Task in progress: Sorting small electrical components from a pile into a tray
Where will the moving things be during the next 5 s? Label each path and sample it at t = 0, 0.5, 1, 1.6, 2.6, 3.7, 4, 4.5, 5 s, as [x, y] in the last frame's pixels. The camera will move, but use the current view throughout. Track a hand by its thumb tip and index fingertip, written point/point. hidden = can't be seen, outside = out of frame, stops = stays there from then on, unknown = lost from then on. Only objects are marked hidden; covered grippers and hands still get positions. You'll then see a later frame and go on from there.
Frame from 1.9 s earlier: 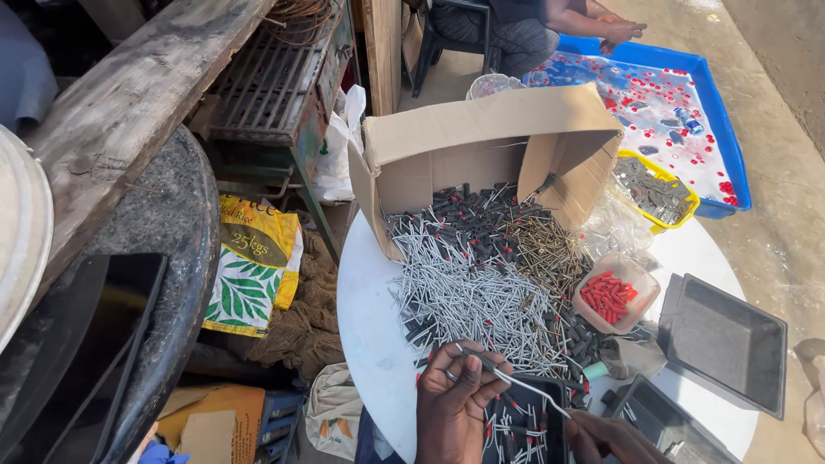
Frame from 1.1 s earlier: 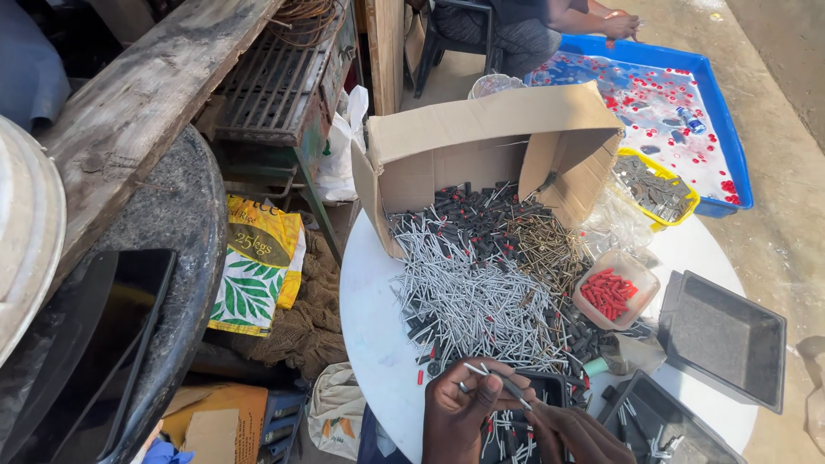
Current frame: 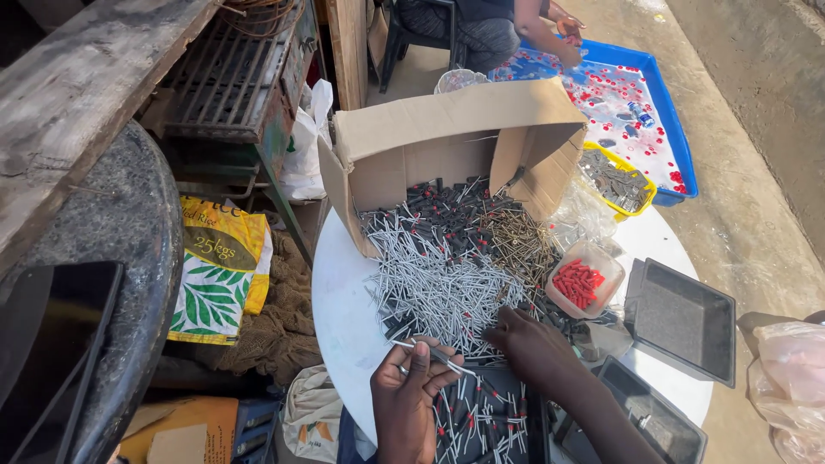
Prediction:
black sleeve connector with white wire: [438, 354] [443, 347] [465, 338] [474, 331] [493, 356] [504, 373] [506, 376] [513, 396] [568, 422]
short white wire: hidden hidden [517, 324] [509, 350] [501, 364] [516, 392] [517, 402] [521, 421] hidden
left hand: [422, 344]/[435, 348] [431, 335]/[443, 341] [450, 321]/[460, 327] [459, 318]/[466, 325] [488, 342]/[488, 350] [509, 364]/[510, 367] [508, 361]/[511, 370] [521, 388]/[521, 394] [584, 423]/[576, 419]
right hand: [499, 349]/[489, 336] [501, 317]/[505, 322] [509, 321]/[510, 312] [526, 369]/[523, 356] [522, 377]/[512, 371] [530, 403]/[531, 395] [523, 412]/[524, 404] [514, 433]/[540, 415] [561, 447]/[559, 450]

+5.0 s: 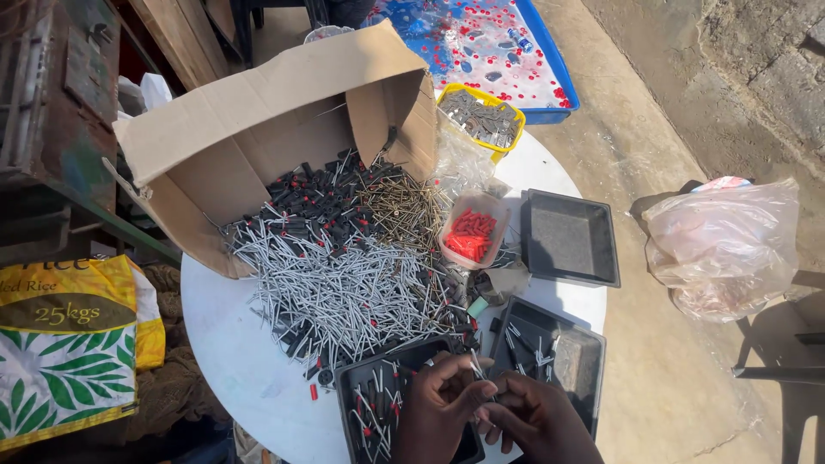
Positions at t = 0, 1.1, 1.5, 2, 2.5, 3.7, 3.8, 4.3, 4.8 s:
black sleeve connector with white wire: hidden hidden hidden hidden hidden hidden hidden [319, 318] [315, 354]
left hand: [493, 381]/[489, 376] [315, 357]/[332, 347] [297, 364]/[314, 352] [305, 345]/[321, 338] [273, 284]/[281, 265] [270, 238]/[285, 223] [275, 232]/[283, 234] [306, 295]/[311, 286] [299, 341]/[294, 331]
right hand: [482, 407]/[483, 408] [471, 315]/[477, 322] [421, 301]/[427, 307] [435, 290]/[441, 294] [400, 320]/[407, 304] [388, 285]/[392, 286] [391, 286]/[394, 283] [404, 292]/[395, 281] [364, 311]/[377, 303]

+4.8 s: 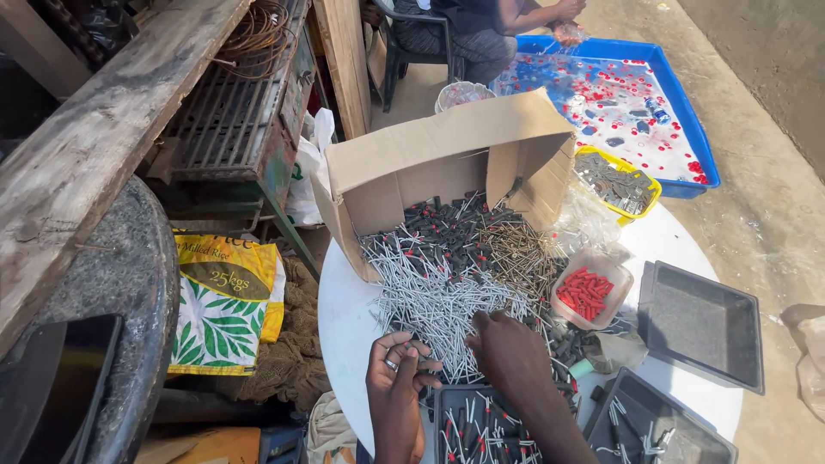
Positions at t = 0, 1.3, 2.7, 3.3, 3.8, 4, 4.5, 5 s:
black sleeve connector with white wire: [423, 365] hidden [469, 378] [472, 418] [425, 413] [428, 407] [450, 384] [479, 397]
left hand: [412, 349]/[408, 339] [423, 350]/[421, 335] [459, 372]/[454, 360] [465, 414]/[457, 393] [407, 397]/[422, 398] [409, 393]/[423, 397] [431, 368]/[446, 375] [458, 383]/[468, 389]
right hand: [468, 339]/[480, 335] [498, 325]/[514, 339] [498, 409]/[489, 394] [477, 433]/[480, 427] [441, 341]/[450, 334] [429, 330]/[443, 335] [506, 394]/[500, 391] [513, 426]/[509, 423]

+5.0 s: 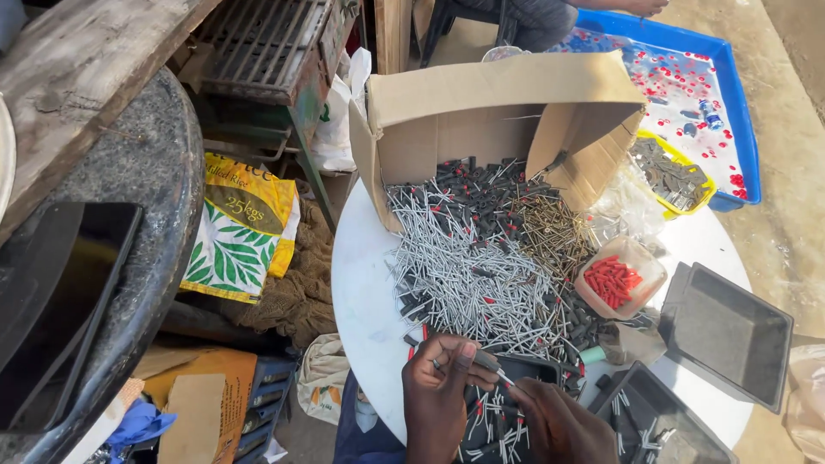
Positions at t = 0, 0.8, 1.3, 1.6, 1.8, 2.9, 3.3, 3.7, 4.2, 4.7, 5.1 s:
black sleeve connector with white wire: [487, 362] [483, 369] [486, 373] [465, 369] [467, 375] [414, 358] [413, 358] [419, 359] [446, 351] [470, 350] [471, 352]
short white wire: hidden hidden hidden hidden hidden hidden hidden [509, 287] [524, 282] [529, 386] [540, 388]
left hand: [469, 344]/[477, 352] [469, 351]/[474, 358] [467, 359]/[475, 362] [453, 352]/[455, 359] [455, 357]/[454, 364] [401, 345]/[405, 354] [398, 344]/[401, 353] [404, 341]/[409, 351] [434, 334]/[436, 341] [457, 329]/[463, 339] [458, 333]/[465, 342]
right hand: [519, 395]/[514, 392] [525, 388]/[510, 356] [519, 387]/[501, 366] [499, 392]/[499, 384] [487, 390]/[484, 403] [450, 317]/[473, 291] [469, 316]/[476, 288] [506, 289]/[505, 287] [538, 290]/[533, 285] [559, 391]/[543, 387] [572, 393]/[558, 390]

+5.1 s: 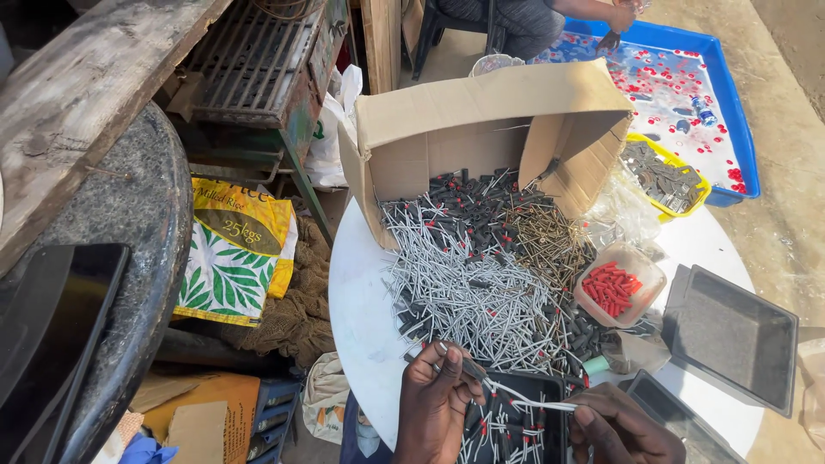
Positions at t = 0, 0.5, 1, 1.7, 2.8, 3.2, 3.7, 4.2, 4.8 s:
black sleeve connector with white wire: [473, 370] [478, 374] [483, 377] [497, 384] [500, 390] [501, 393] [494, 384] [501, 392] [507, 402]
short white wire: [544, 405] [518, 396] [499, 390] [500, 394] [506, 402] [496, 408] [541, 399] [528, 400] [527, 413]

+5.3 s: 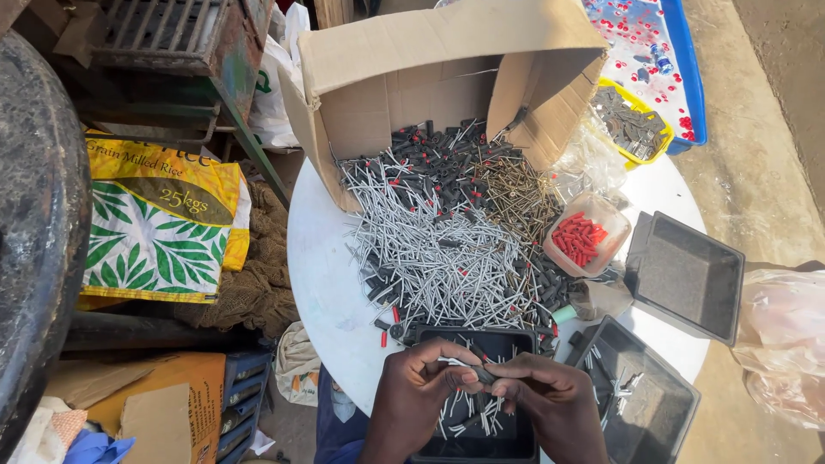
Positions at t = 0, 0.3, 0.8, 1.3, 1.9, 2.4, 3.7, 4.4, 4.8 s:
left hand: [467, 363]/[477, 364] [480, 365]/[483, 368] [432, 342]/[434, 319] [390, 326]/[398, 318] [395, 322]/[403, 320] [406, 308]/[411, 307] [427, 242]/[424, 246] [397, 211]/[411, 212] [432, 212]/[424, 208]
right hand: [495, 383]/[487, 368] [491, 383]/[483, 374] [631, 437]/[616, 409] [520, 328]/[520, 329] [478, 290]/[491, 304] [508, 267]/[496, 262] [460, 251]/[456, 208] [525, 277]/[528, 271] [526, 286]/[525, 282]

